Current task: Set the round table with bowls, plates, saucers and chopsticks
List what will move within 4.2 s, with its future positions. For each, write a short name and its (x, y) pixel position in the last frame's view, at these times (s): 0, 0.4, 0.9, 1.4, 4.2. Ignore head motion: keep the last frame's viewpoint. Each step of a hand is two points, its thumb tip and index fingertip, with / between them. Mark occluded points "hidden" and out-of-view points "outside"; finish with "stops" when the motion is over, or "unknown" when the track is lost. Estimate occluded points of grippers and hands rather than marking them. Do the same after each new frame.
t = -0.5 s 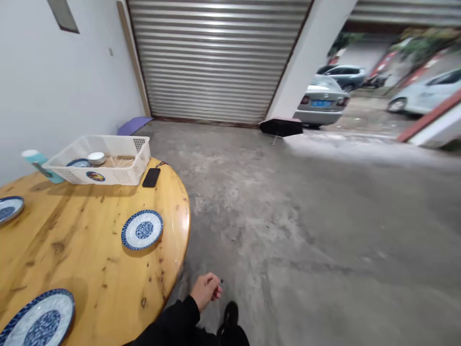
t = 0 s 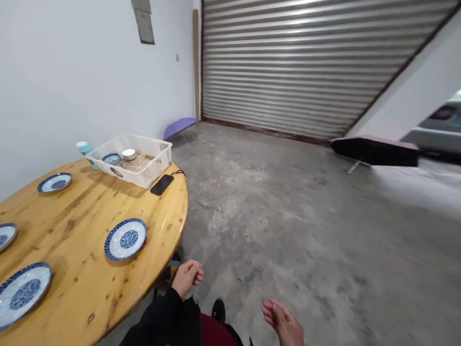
blue and white patterned bowl: (112, 159) (112, 159) (112, 159) (112, 159) (89, 211)
left hand: (202, 263)/(200, 267) (199, 239)/(198, 246) (175, 206)/(178, 210) (133, 191)/(135, 195) (89, 214)/(90, 215)
right hand: (270, 301)/(269, 300) (238, 238)/(238, 241) (221, 185)/(224, 188) (162, 140)/(163, 141) (100, 209)/(98, 210)

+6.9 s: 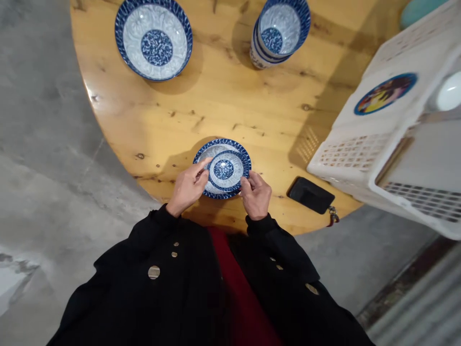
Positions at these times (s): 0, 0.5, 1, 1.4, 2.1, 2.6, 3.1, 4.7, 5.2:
left hand: (209, 175)/(214, 163) (184, 168)/(191, 158) (156, 174)/(163, 167) (157, 177)/(163, 170) (168, 253)/(173, 238) (138, 267)/(144, 246) outside/(3, 226) outside outside
right hand: (242, 178)/(242, 174) (239, 179)/(242, 183) (234, 182)/(240, 189) (232, 182)/(239, 189) (237, 241)/(234, 229) (213, 250)/(213, 236) (109, 222)/(115, 214) (254, 44)/(256, 57) (273, 40)/(272, 52)

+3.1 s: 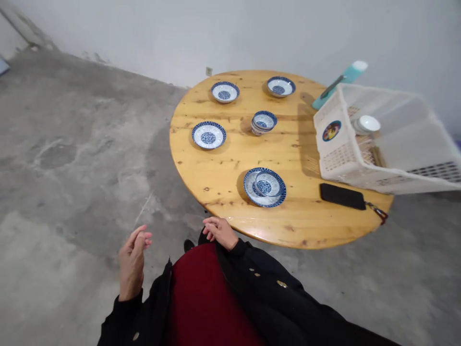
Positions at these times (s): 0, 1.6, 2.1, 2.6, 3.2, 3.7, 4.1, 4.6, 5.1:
blue and white patterned bowl: (264, 120) (264, 120) (266, 118) (262, 113) (209, 136) stops
left hand: (145, 232)/(147, 227) (253, 98)/(253, 102) (259, 105)/(265, 107) unknown
right hand: (205, 225)/(204, 224) (262, 122)/(264, 126) (268, 120)/(269, 125) (259, 112)/(254, 112) (210, 133)/(205, 136) (210, 129)/(208, 138) (202, 135)/(203, 144) (188, 130)/(190, 139) (167, 143)/(170, 150)

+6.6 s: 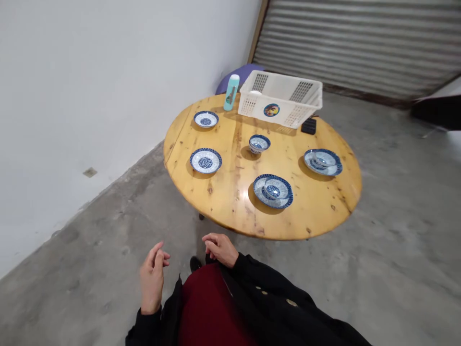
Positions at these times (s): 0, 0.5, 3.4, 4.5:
blue and white patterned bowl: (259, 143) (259, 143) (254, 125) (207, 155)
left hand: (162, 249)/(163, 244) (159, 195)/(162, 195) (238, 118)/(250, 116) (198, 145)/(207, 149)
right hand: (207, 243)/(200, 243) (184, 209)/(179, 209) (257, 133)/(256, 135) (206, 159)/(211, 165)

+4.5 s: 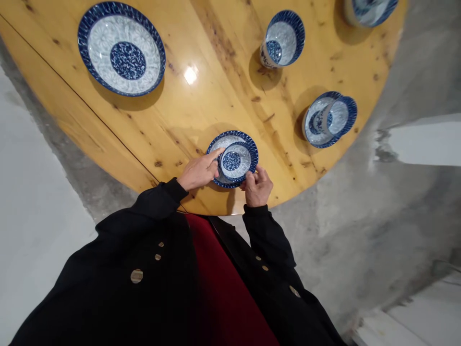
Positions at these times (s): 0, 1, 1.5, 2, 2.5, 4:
left hand: (216, 164)/(225, 151) (199, 164)/(207, 159) (197, 166)/(205, 160) (192, 173)/(200, 167) (167, 206)/(174, 194) (4, 224)/(44, 199)
right hand: (248, 171)/(251, 166) (243, 174)/(244, 177) (244, 173)/(243, 176) (227, 204)/(225, 199) (216, 225)/(213, 212) (91, 214)/(98, 202)

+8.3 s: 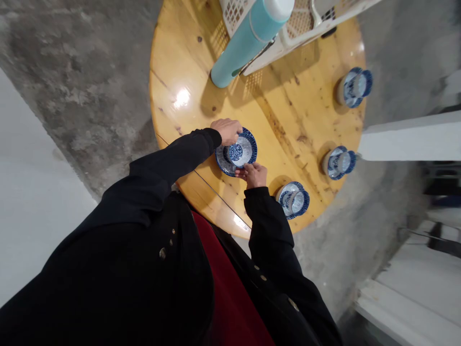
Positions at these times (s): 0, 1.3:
blue and white patterned bowl: (238, 151) (253, 142)
left hand: (235, 139)/(240, 135) (238, 211)/(235, 206)
right hand: (242, 163)/(248, 166) (255, 233)/(246, 225)

